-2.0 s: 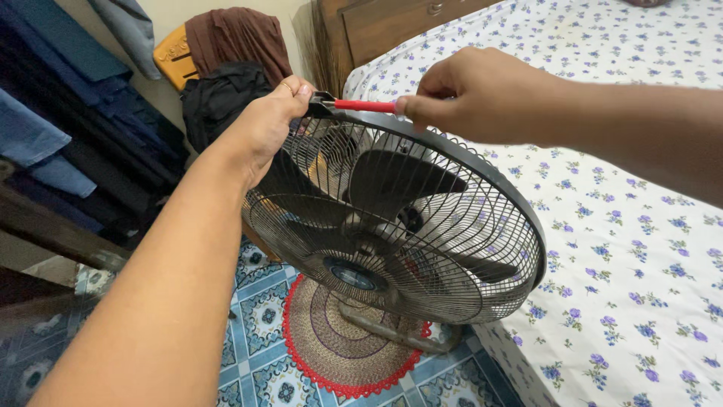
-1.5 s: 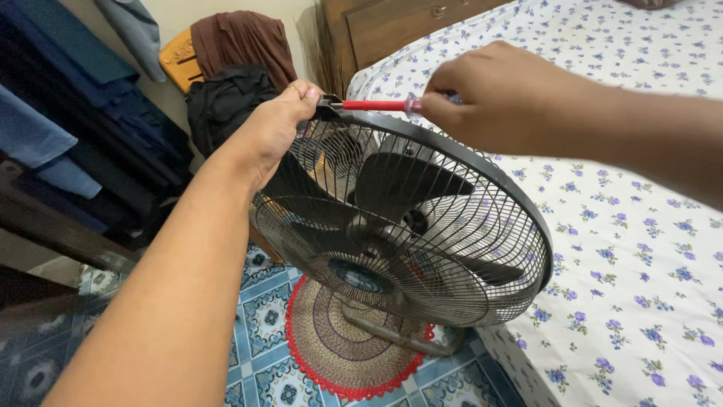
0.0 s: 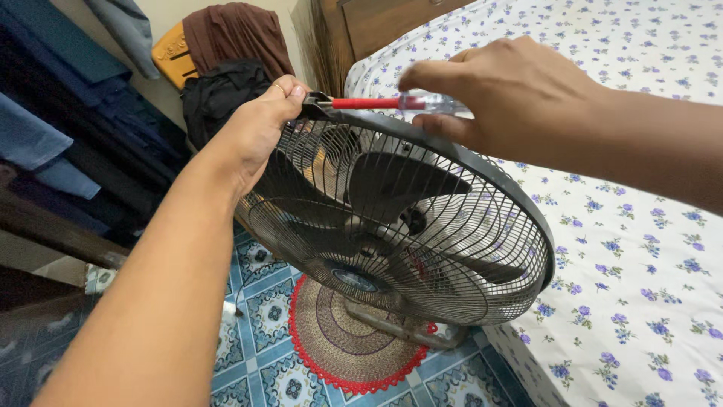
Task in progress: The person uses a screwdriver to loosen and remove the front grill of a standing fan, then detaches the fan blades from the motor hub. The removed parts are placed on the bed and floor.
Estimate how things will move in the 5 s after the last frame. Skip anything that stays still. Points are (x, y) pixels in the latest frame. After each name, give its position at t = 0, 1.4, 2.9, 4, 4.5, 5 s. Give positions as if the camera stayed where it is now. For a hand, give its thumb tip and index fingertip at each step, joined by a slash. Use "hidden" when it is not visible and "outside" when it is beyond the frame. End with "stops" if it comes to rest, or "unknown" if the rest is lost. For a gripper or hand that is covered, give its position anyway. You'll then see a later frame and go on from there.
black fan grill clamp ring: (502, 180) (514, 197) (511, 191) (505, 184) (505, 181) (502, 178)
right hand: (423, 124)/(412, 92) (424, 130)/(412, 91) (421, 137)/(403, 91) (430, 102)/(441, 96) (439, 108)/(437, 84) (442, 123)/(431, 85)

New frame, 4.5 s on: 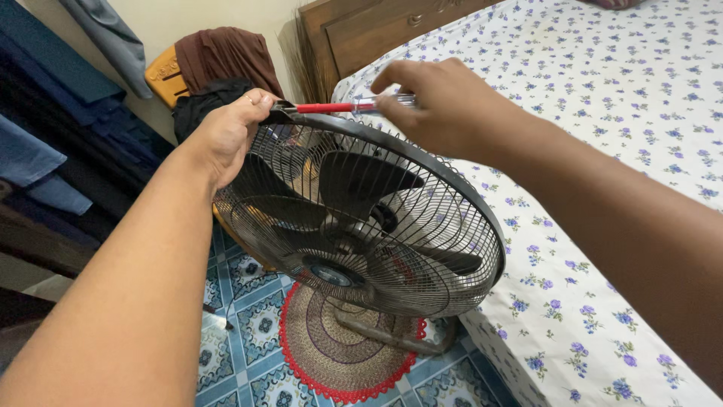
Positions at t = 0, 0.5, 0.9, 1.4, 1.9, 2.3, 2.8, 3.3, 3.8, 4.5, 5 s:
red screwdriver with clear handle: (350, 107) (358, 112) (357, 101) (357, 110) (361, 98) (356, 101) (355, 107) (358, 108) (357, 93) (353, 95) (348, 89)
black fan grill clamp ring: (454, 179) (451, 176) (449, 174) (450, 174) (449, 169) (446, 168) (441, 169) (439, 165) (435, 155) (434, 156) (426, 151)
left hand: (267, 100)/(276, 110) (267, 101)/(278, 106) (264, 98)/(282, 106) (266, 99)/(283, 106) (261, 93)/(290, 101) (254, 90)/(288, 90) (254, 95)/(279, 91) (242, 104)/(251, 91) (246, 110)/(256, 99) (237, 116)/(260, 102) (237, 120)/(259, 106)
right hand: (382, 115)/(381, 97) (385, 128)/(377, 97) (384, 103)/(382, 90) (383, 115)/(384, 103) (380, 106)/(377, 90) (387, 101)/(381, 80) (379, 114)/(378, 95) (387, 126)/(382, 102) (387, 97)/(379, 76) (378, 84)/(373, 81) (373, 93)/(372, 79)

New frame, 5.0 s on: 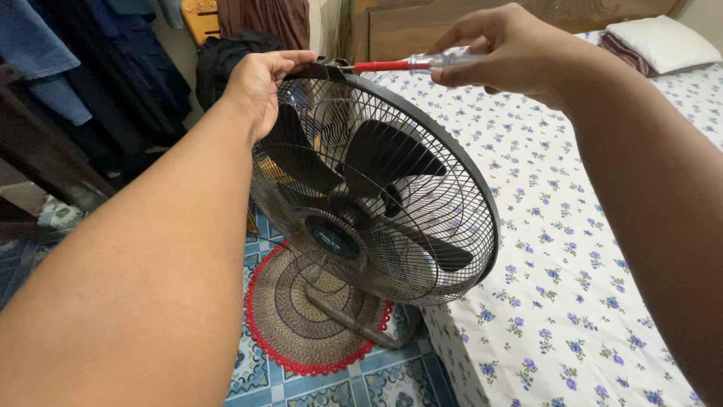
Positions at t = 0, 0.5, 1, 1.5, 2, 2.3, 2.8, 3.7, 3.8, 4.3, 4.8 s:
red screwdriver with clear handle: (411, 63) (410, 70) (412, 81) stops
left hand: (285, 64)/(309, 57) (286, 63)/(310, 56) (285, 66)/(308, 59) (283, 72)/(302, 56) (283, 75)/(304, 59) (284, 75)/(305, 60) (285, 77)/(305, 61) (301, 81)/(311, 62) stops
right hand: (436, 73)/(435, 61) (434, 74)/(441, 79) (430, 77)/(431, 80) (433, 85)/(427, 71) (433, 73)/(425, 69) (425, 90)/(423, 85) (425, 89)/(430, 70) (420, 80)/(434, 77) (424, 86)/(440, 90) (431, 89)/(435, 72) (421, 94)/(430, 77)

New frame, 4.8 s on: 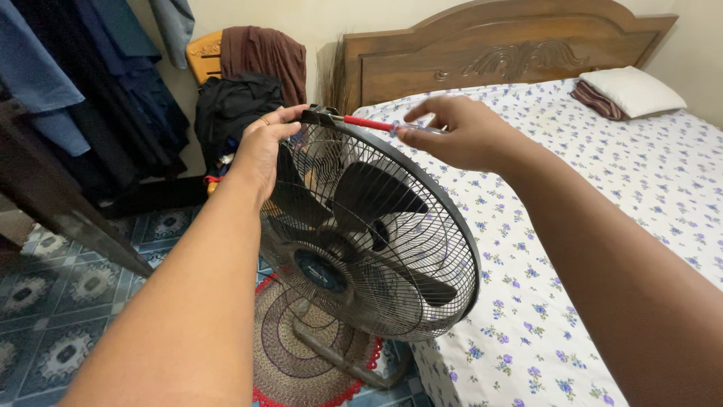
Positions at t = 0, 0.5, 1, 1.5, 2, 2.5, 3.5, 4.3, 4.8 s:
right hand: (401, 141)/(409, 126) (402, 142)/(410, 121) (412, 152)/(416, 121) (418, 138)/(417, 122) (417, 138)/(418, 121) (417, 138)/(417, 121) (414, 123)/(421, 116) (404, 148)/(416, 121) (411, 148)/(420, 124)

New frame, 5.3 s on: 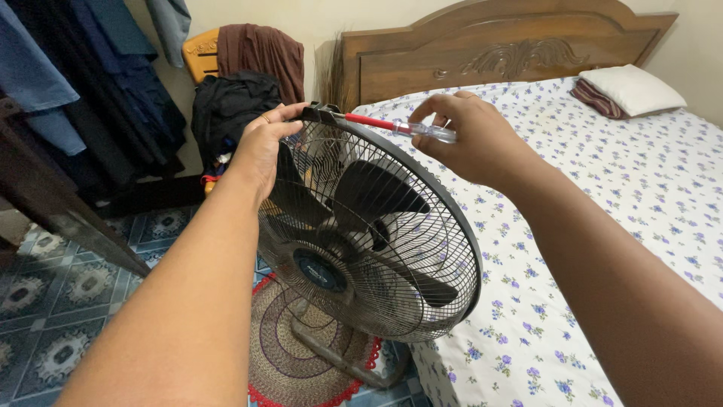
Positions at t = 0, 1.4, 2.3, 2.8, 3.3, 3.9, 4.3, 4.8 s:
red screwdriver with clear handle: (396, 127) (396, 124) (398, 127) (399, 126) (417, 88) (356, 65) (342, 100) (380, 107)
black fan grill clamp ring: (441, 191) (442, 192) (443, 191) (443, 191) (442, 191) (441, 187) (450, 204) (449, 193)
left hand: (298, 125)/(309, 108) (298, 126)/(309, 109) (298, 125)/(309, 108) (298, 125)/(309, 108) (299, 126)/(310, 108) (317, 127)/(314, 104) (315, 110)/(318, 100) (312, 112)/(314, 104)
right hand: (409, 138)/(414, 120) (413, 138)/(422, 120) (418, 149)/(423, 122) (424, 143)/(427, 121) (442, 108)/(448, 78) (338, 106)/(370, 78) (331, 130)/(349, 109) (355, 136)/(383, 132)

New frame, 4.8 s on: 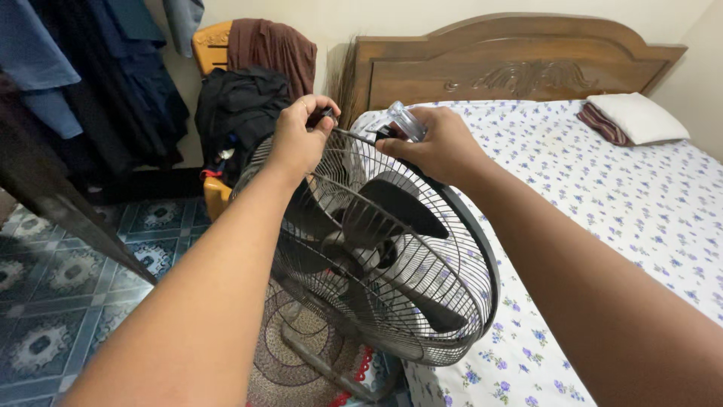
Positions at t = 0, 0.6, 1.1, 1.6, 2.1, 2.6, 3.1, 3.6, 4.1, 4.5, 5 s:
red screwdriver with clear handle: (406, 122) (443, 143) (491, 185) (495, 185) (501, 186) (507, 184) (510, 183) (521, 185) (532, 190) (537, 192) (526, 206)
front wire fan grill: (339, 283) (336, 290) (340, 271) (337, 315) (346, 315) (339, 313) (333, 314) (333, 318) (332, 317) (331, 321) (336, 347)
black fan grill clamp ring: (465, 213) (483, 231) (497, 261) (500, 265) (505, 273) (505, 267) (504, 269) (510, 268) (511, 261) stops
left hand: (332, 120)/(336, 112) (333, 118)/(334, 106) (329, 113)/(329, 99) (298, 123)/(295, 106) (282, 125)/(268, 104) (286, 147)/(274, 105) (268, 170)/(263, 127) (263, 189)/(249, 146) (261, 187)/(249, 146) (252, 195)/(242, 161) (241, 176)/(245, 172)
right hand: (378, 149)/(405, 147) (418, 159)/(426, 145) (461, 188)/(466, 177) (465, 187)/(473, 170) (473, 187)/(479, 174) (478, 184)/(487, 172) (478, 181)/(488, 168) (487, 181)/(498, 168) (497, 182)/(511, 170) (503, 185)/(516, 173) (487, 196)/(501, 180)

